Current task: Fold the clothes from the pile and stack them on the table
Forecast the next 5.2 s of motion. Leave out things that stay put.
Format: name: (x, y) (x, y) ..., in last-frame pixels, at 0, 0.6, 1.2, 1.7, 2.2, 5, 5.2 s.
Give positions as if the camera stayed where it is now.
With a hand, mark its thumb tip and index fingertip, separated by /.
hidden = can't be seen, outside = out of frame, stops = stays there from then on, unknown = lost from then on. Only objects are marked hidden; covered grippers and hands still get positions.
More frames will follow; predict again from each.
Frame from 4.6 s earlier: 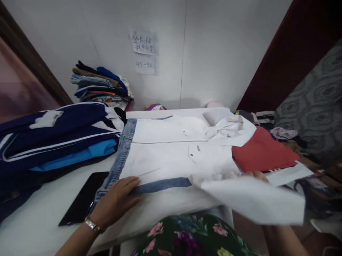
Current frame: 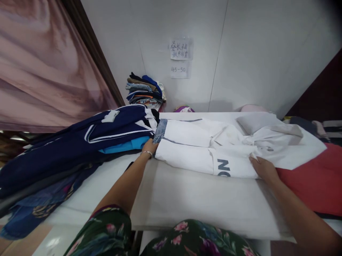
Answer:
white hooded jacket with denim trim: (214, 144) (215, 147) (209, 152) (207, 155) (207, 154) (203, 154) (205, 153)
left hand: (159, 144)/(156, 143) (154, 146)/(153, 142) (150, 157)/(148, 151) (169, 164)/(168, 153) (169, 163)/(166, 153) (155, 154)/(150, 145) (151, 153)/(149, 142)

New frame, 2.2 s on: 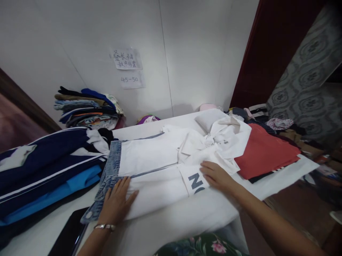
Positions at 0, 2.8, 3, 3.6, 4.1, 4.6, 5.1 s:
white hooded jacket with denim trim: (174, 164) (169, 166) (170, 163) (176, 166) (169, 165) (168, 168) (167, 169)
left hand: (133, 191)/(129, 179) (110, 188)/(102, 179) (104, 189)/(99, 175) (104, 192)/(101, 179) (129, 189)/(129, 177) stops
right hand: (207, 176)/(200, 170) (214, 157)/(211, 163) (208, 157)/(209, 162) (215, 176)/(216, 175) (216, 170)/(221, 176) (197, 177)/(192, 164) (195, 173)/(193, 162)

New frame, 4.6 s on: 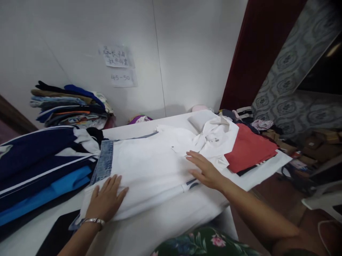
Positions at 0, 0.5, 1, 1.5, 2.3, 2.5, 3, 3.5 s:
left hand: (122, 190)/(121, 177) (123, 189)/(123, 177) (134, 153)/(131, 146) (129, 147)/(127, 145) (126, 148)/(127, 147) (126, 148)/(127, 147) (123, 146)/(126, 145) (123, 155)/(129, 152)
right hand: (192, 171)/(187, 161) (189, 170)/(187, 160) (162, 182)/(157, 169) (163, 150)/(161, 148) (167, 125)/(169, 126) (175, 110)/(177, 110) (198, 160)/(198, 161) unknown

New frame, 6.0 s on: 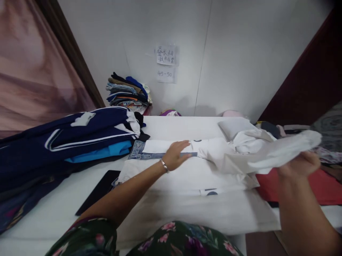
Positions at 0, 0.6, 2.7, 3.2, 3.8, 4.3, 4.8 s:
left hand: (184, 153)/(185, 143) (196, 157)/(196, 152) unknown

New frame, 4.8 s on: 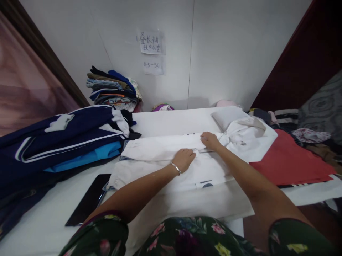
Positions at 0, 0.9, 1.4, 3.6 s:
left hand: (191, 158)/(194, 157) (175, 153)/(174, 148) (161, 152)/(155, 146) (148, 147)/(142, 144)
right hand: (202, 139)/(200, 138) (194, 141)/(193, 137) (190, 150)/(189, 145) (263, 124)/(259, 125)

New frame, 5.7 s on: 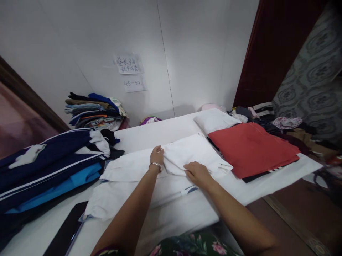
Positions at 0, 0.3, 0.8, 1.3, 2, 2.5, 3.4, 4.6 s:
white hooded jacket with denim trim: (167, 171) (165, 171) (160, 175) (162, 175) (159, 172) stops
left hand: (164, 148)/(163, 144) (178, 158)/(176, 150) (178, 160)/(175, 153) (176, 163)/(173, 152) (174, 162)/(173, 152) (174, 162)/(173, 153) (175, 161)/(173, 152) (182, 169)/(187, 164)
right hand: (187, 171)/(184, 169) (185, 174)/(185, 177) (196, 159)/(193, 152) (197, 152)/(199, 145) (187, 144)/(190, 138) (190, 148)/(192, 142) (207, 162)/(207, 155) (208, 176)/(205, 166)

